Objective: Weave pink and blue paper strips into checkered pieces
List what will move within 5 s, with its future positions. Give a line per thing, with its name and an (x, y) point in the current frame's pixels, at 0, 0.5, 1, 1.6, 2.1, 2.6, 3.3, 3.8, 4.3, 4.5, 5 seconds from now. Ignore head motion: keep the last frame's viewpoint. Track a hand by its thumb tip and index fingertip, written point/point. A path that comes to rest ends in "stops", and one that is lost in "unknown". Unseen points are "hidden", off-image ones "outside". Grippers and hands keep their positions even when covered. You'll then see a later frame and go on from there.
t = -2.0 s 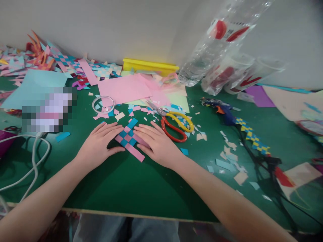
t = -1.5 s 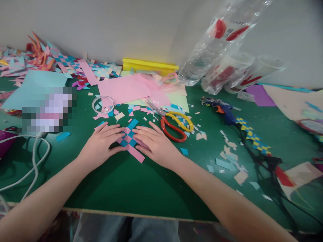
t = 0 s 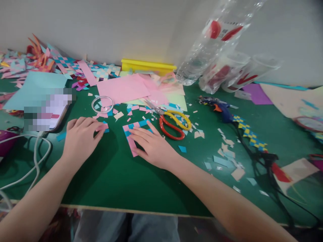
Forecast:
thin white tape roll: (102, 105) (102, 105) (102, 104) (123, 125) (122, 120) (120, 120) (119, 124) (117, 125) (100, 111) stops
left hand: (104, 129)/(104, 128) (101, 115)/(103, 110) (100, 109)/(99, 111) (129, 138)/(128, 140) (127, 134)/(126, 140) (126, 135)/(130, 132) (126, 132)/(120, 140) (127, 134)/(121, 141) (109, 116)/(112, 107) (123, 125)/(126, 122) (127, 129)/(127, 131)
right hand: (133, 148)/(128, 138) (138, 141)/(133, 134) (140, 139)/(133, 134) (133, 128)/(135, 123) (131, 131)/(135, 132) (133, 131)/(135, 126) (132, 135)/(127, 135) (131, 133)/(125, 133) (134, 135)/(128, 136) (135, 130)/(130, 128) (130, 134)/(130, 130)

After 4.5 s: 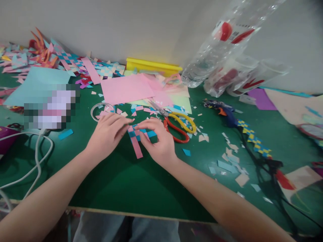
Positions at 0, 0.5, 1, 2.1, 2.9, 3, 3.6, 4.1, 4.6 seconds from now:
small white piece of tape: hidden hidden hidden (156, 185) (150, 182) (149, 182) hidden hidden hidden
left hand: (128, 126)/(132, 123) (133, 131)/(133, 132) (134, 133)/(135, 136) (133, 137)/(141, 124) (132, 142)/(140, 134) (132, 142)/(139, 136) (133, 137)/(138, 136) stops
right hand: (141, 131)/(137, 130) (136, 136)/(137, 131) (141, 137)/(134, 141) (155, 188)/(144, 161) (149, 187)/(139, 155) (148, 185)/(139, 155) (142, 146)/(140, 145) (139, 143)/(138, 143) (137, 142)/(136, 143)

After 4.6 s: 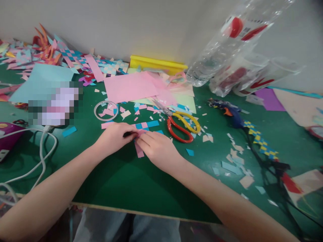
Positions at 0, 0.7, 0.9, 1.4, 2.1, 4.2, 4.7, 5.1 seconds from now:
left hand: (135, 135)/(141, 134) (137, 135)/(141, 135) (136, 134)/(141, 134) (135, 138)/(142, 133) (139, 155)/(136, 153) stops
right hand: (140, 141)/(139, 141) (140, 149)/(138, 144) (137, 146)/(138, 143) (141, 142)/(139, 144) (140, 143)/(138, 144) (140, 141)/(139, 147) (140, 142)/(140, 148) (138, 139)/(136, 140)

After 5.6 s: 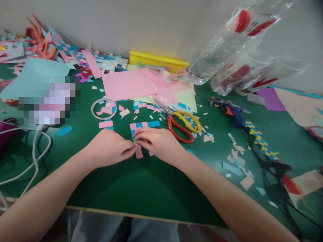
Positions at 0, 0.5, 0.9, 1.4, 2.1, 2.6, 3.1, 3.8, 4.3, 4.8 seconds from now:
left hand: (135, 147)/(126, 151) (131, 143)/(130, 143) (139, 156)/(136, 152) stops
right hand: (137, 141)/(135, 142) (138, 141)/(134, 142) (141, 141)/(144, 146) (142, 141)/(144, 147) (141, 142)/(143, 149) (137, 142)/(140, 146) (140, 142)/(139, 146) (137, 141)/(141, 146) stops

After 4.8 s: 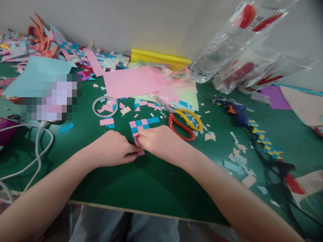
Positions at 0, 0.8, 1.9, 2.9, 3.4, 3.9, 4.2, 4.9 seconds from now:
left hand: (137, 153)/(135, 154) (132, 149)/(133, 147) (135, 150)/(133, 149) (136, 150)/(133, 150) (136, 151)/(132, 152) (136, 151)/(130, 152) (135, 151)/(129, 152) (132, 151)/(133, 147)
right hand: (141, 140)/(142, 142) (138, 141)/(137, 141) (142, 139)/(136, 138) (139, 139)/(137, 139) (142, 141)/(140, 142) (138, 141)/(138, 140) (137, 141)/(139, 142) (138, 141)/(138, 143)

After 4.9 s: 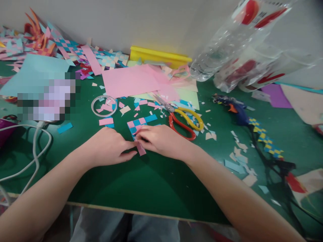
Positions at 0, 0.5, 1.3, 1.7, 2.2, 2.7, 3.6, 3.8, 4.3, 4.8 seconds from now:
right hand: (138, 141)/(138, 143) (139, 141)/(139, 143) (139, 140)/(142, 142) (140, 141)/(142, 144) (139, 140)/(140, 141) (138, 141)/(145, 143) (141, 140)/(138, 143) (139, 140)/(140, 142) (139, 140)/(142, 143) (143, 141)/(144, 143)

